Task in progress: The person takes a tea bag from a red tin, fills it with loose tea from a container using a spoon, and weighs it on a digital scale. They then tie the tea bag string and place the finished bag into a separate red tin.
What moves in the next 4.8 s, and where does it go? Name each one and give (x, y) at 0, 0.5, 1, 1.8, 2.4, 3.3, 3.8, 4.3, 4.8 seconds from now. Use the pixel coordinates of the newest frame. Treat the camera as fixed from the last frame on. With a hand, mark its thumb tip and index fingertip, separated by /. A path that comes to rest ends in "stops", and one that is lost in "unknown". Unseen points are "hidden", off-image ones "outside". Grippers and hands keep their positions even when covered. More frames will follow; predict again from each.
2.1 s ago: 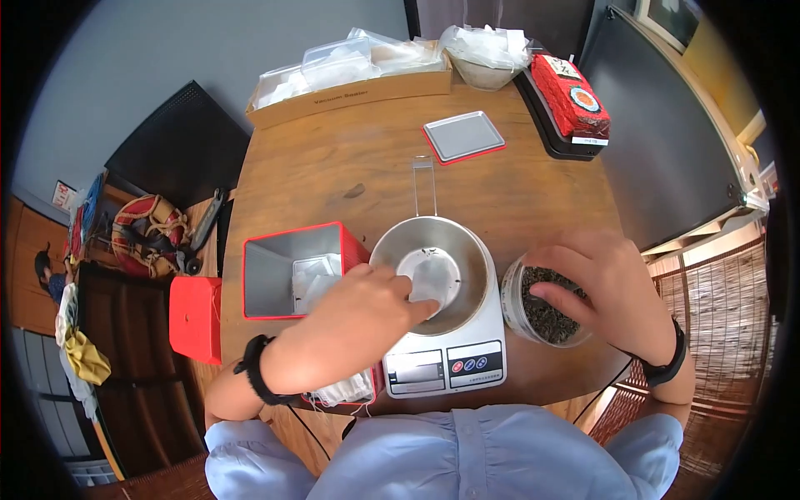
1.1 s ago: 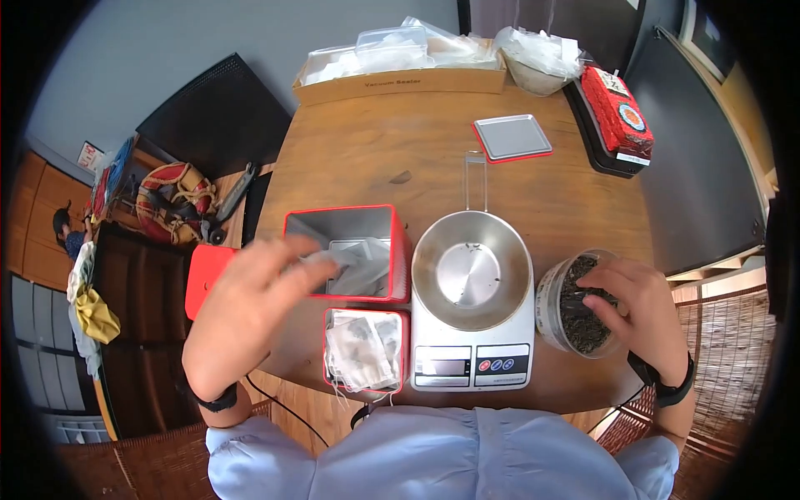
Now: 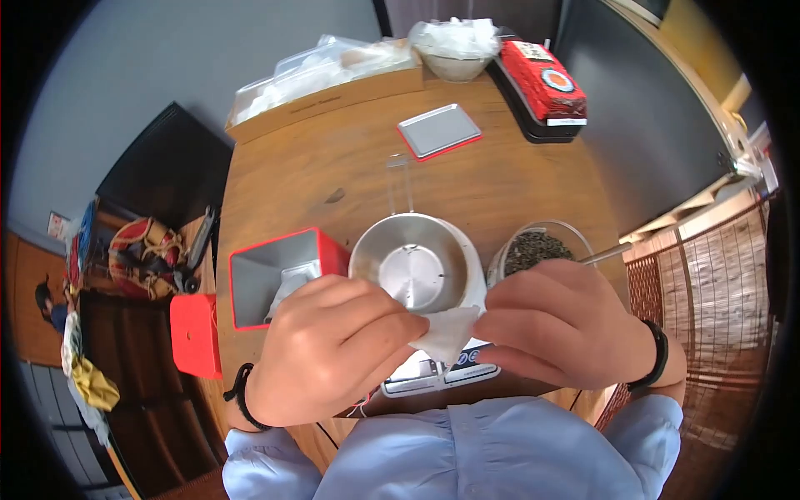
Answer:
white drawstring tea bag: (446, 332) (471, 336) (482, 340) (436, 337) (476, 337) (494, 289) (495, 275) (514, 273) (529, 268)
metal spoon: (588, 260) (588, 260) (588, 260) (588, 260) (588, 260) (566, 270) (564, 255) (597, 243) (601, 235)
left hand: (397, 347)/(413, 325) (442, 344)/(466, 318) (439, 353)/(457, 335) (406, 363)/(424, 347) (437, 367)/(461, 345) (463, 303)/(491, 265) (468, 291)/(490, 252) (493, 296)/(512, 249) (523, 293)/(532, 238)
right hand: (491, 349)/(485, 329) (513, 321)/(513, 307) (513, 332)/(523, 318) (532, 374)/(536, 364) (516, 354)/(519, 342) (598, 273)/(593, 252) (596, 265)/(588, 250) (631, 245)/(625, 226) (650, 240)/(642, 218)

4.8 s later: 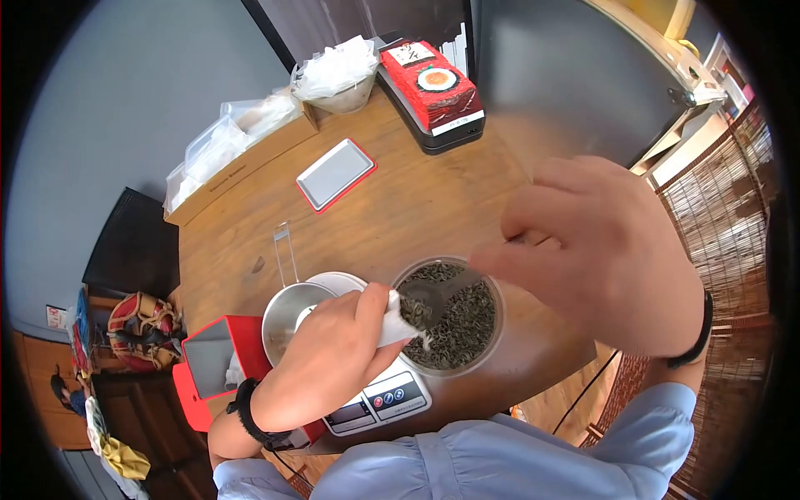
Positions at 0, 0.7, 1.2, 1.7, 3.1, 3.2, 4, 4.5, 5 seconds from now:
white drawstring tea bag: (395, 325) (390, 338) (350, 395) (288, 417) (264, 371) (264, 371) (238, 322) (232, 366) (232, 366)
white drawstring tea bag: hidden hidden hidden hidden hidden hidden hidden (246, 430) (268, 430)
metal spoon: (455, 284) (443, 315) (460, 309) (470, 306) stops
left hand: (395, 350)/(388, 296) (380, 355)/(374, 304) (326, 405)/(355, 337) (291, 450)/(272, 404) (201, 368)/(187, 340) (211, 375)/(208, 352) (203, 384)/(207, 360) (208, 428)/(208, 414) (262, 433)/(270, 428)
right hand: (526, 277)/(499, 259) (532, 334)/(517, 310) (412, 359)/(363, 352) (320, 422)/(316, 418) (362, 337)/(330, 301) (376, 332)/(347, 298) (410, 338)/(398, 327) (407, 338)/(398, 330) (408, 341)/(404, 334)

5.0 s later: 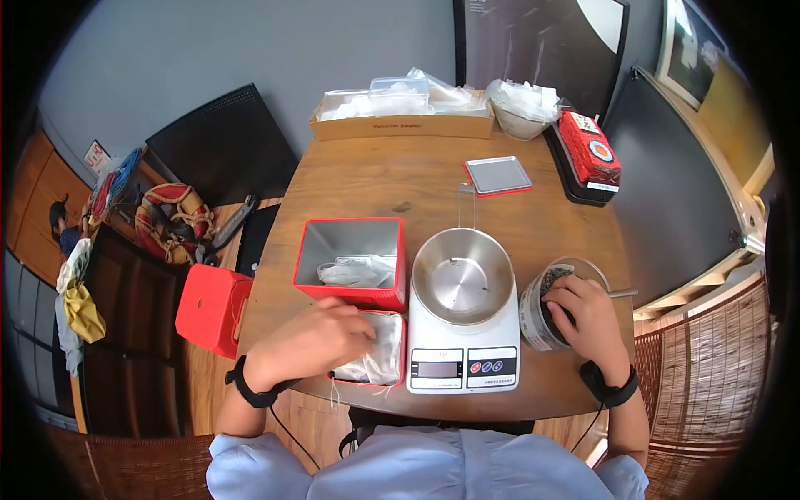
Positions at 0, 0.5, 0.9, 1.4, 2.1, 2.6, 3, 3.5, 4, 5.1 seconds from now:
white drawstring tea bag: (375, 346) (391, 313) (372, 328) (449, 247) (546, 300) (543, 306) (548, 303) (542, 304) (543, 305) (539, 312)
left hand: (352, 351)/(363, 349) (384, 311)/(385, 294) (331, 321)/(344, 315) (402, 282)/(405, 264) (514, 313)/(543, 288) (506, 315)/(540, 293) (508, 312)/(535, 295) (507, 313)/(542, 291) (505, 311)/(543, 286) (509, 328)/(531, 319)
right hand: (554, 306)/(553, 299) (553, 307)/(554, 303) (553, 307)/(553, 301) (550, 312)/(550, 304) (558, 322)/(550, 303) (559, 322)/(543, 307) unknown

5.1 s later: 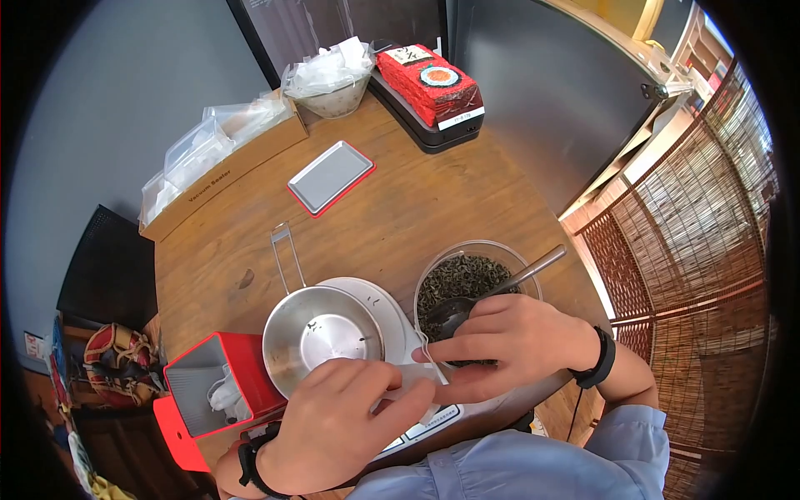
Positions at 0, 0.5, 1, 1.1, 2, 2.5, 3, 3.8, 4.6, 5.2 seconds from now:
white drawstring tea bag: (418, 380) (420, 383) (428, 386) (427, 384) (424, 374) (435, 381) (396, 420) (375, 355) (415, 320) (448, 292)
metal spoon: (504, 285) (504, 285) (504, 285) (504, 285) (504, 285) (504, 285) (504, 285) (511, 286) (551, 249) (529, 249)
left hand: (393, 407)/(414, 389) (401, 418)/(431, 396) (402, 418)/(417, 400) (400, 416)/(415, 399) (403, 421)/(421, 396) (417, 427)/(421, 391) (396, 425)/(408, 370) (355, 380)/(359, 334) (403, 351)/(393, 303) (435, 327)/(430, 268)
right hand: (461, 371)/(427, 386) (468, 380)/(451, 377) (470, 378)/(449, 380) (472, 378)/(451, 381) (471, 371)/(447, 370) (476, 371)/(454, 374) (471, 413)/(426, 409) (548, 278)/(558, 260) (593, 249)/(593, 235) (580, 252)/(582, 230)

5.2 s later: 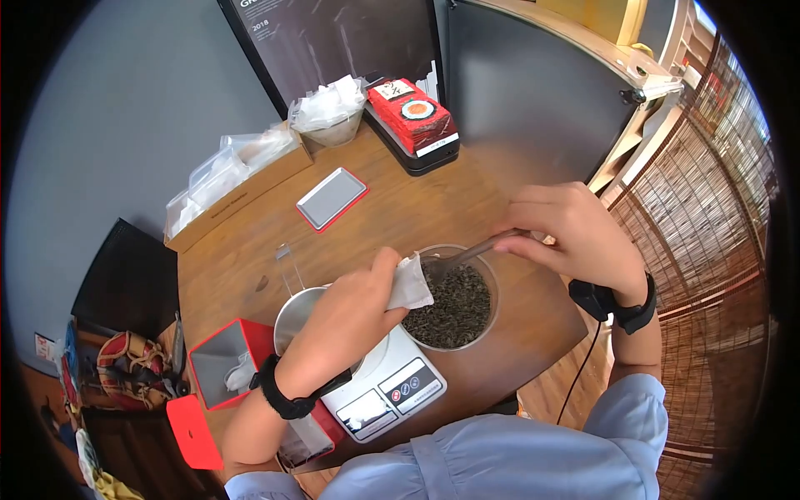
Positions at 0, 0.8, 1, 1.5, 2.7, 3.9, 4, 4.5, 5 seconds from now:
white drawstring tea bag: (410, 284) (351, 302) (331, 305) (340, 335) (303, 360) (242, 319) (237, 340) (242, 371) (242, 371)
metal spoon: (476, 250) (472, 270) (464, 270) (478, 251) stops
left hand: (402, 311)/(396, 266) (352, 330)/(336, 284) (329, 336)/(310, 289) (342, 365)/(305, 294) (268, 357)/(269, 348) (206, 382)/(206, 362) (203, 397)/(205, 370) (174, 403)/(170, 391) (158, 335)/(143, 317)
right hand: (501, 248)/(504, 231) (494, 260)/(495, 242) (463, 267)/(457, 239) (344, 334)/(342, 321) (380, 352)/(343, 306) (407, 337)/(379, 300) stops

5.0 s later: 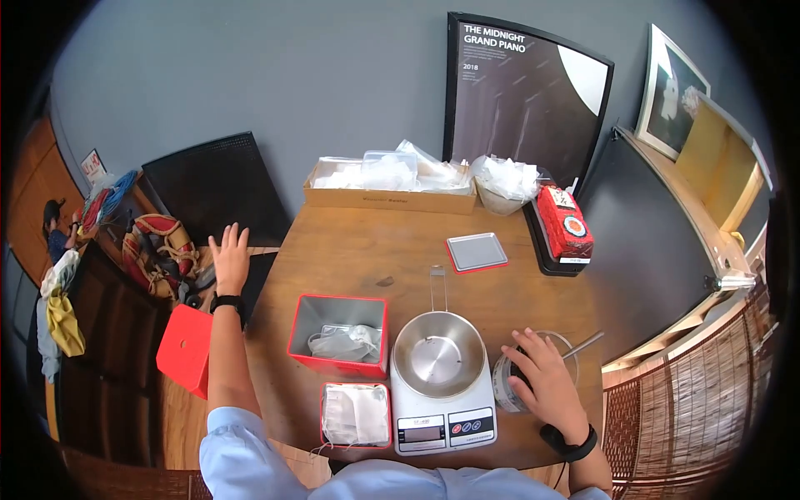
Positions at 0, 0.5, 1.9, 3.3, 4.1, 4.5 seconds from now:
white drawstring tea bag: (355, 414) (355, 414) (387, 397) hidden (518, 364) (526, 360)
metal spoon: (571, 351) (571, 351) (571, 351) (557, 360) (551, 373) (575, 365)
left hand: (244, 253)/(244, 229) (245, 226)/(243, 222) (371, 407)/(374, 393) (508, 364)/(522, 350) (510, 367)/(537, 344) (524, 372)/(554, 337)
right hand: (509, 382)/(508, 350) (542, 376)/(543, 345) (500, 409)/(489, 385) (582, 344)/(587, 316) (584, 365)/(584, 357) (612, 354)/(610, 347)

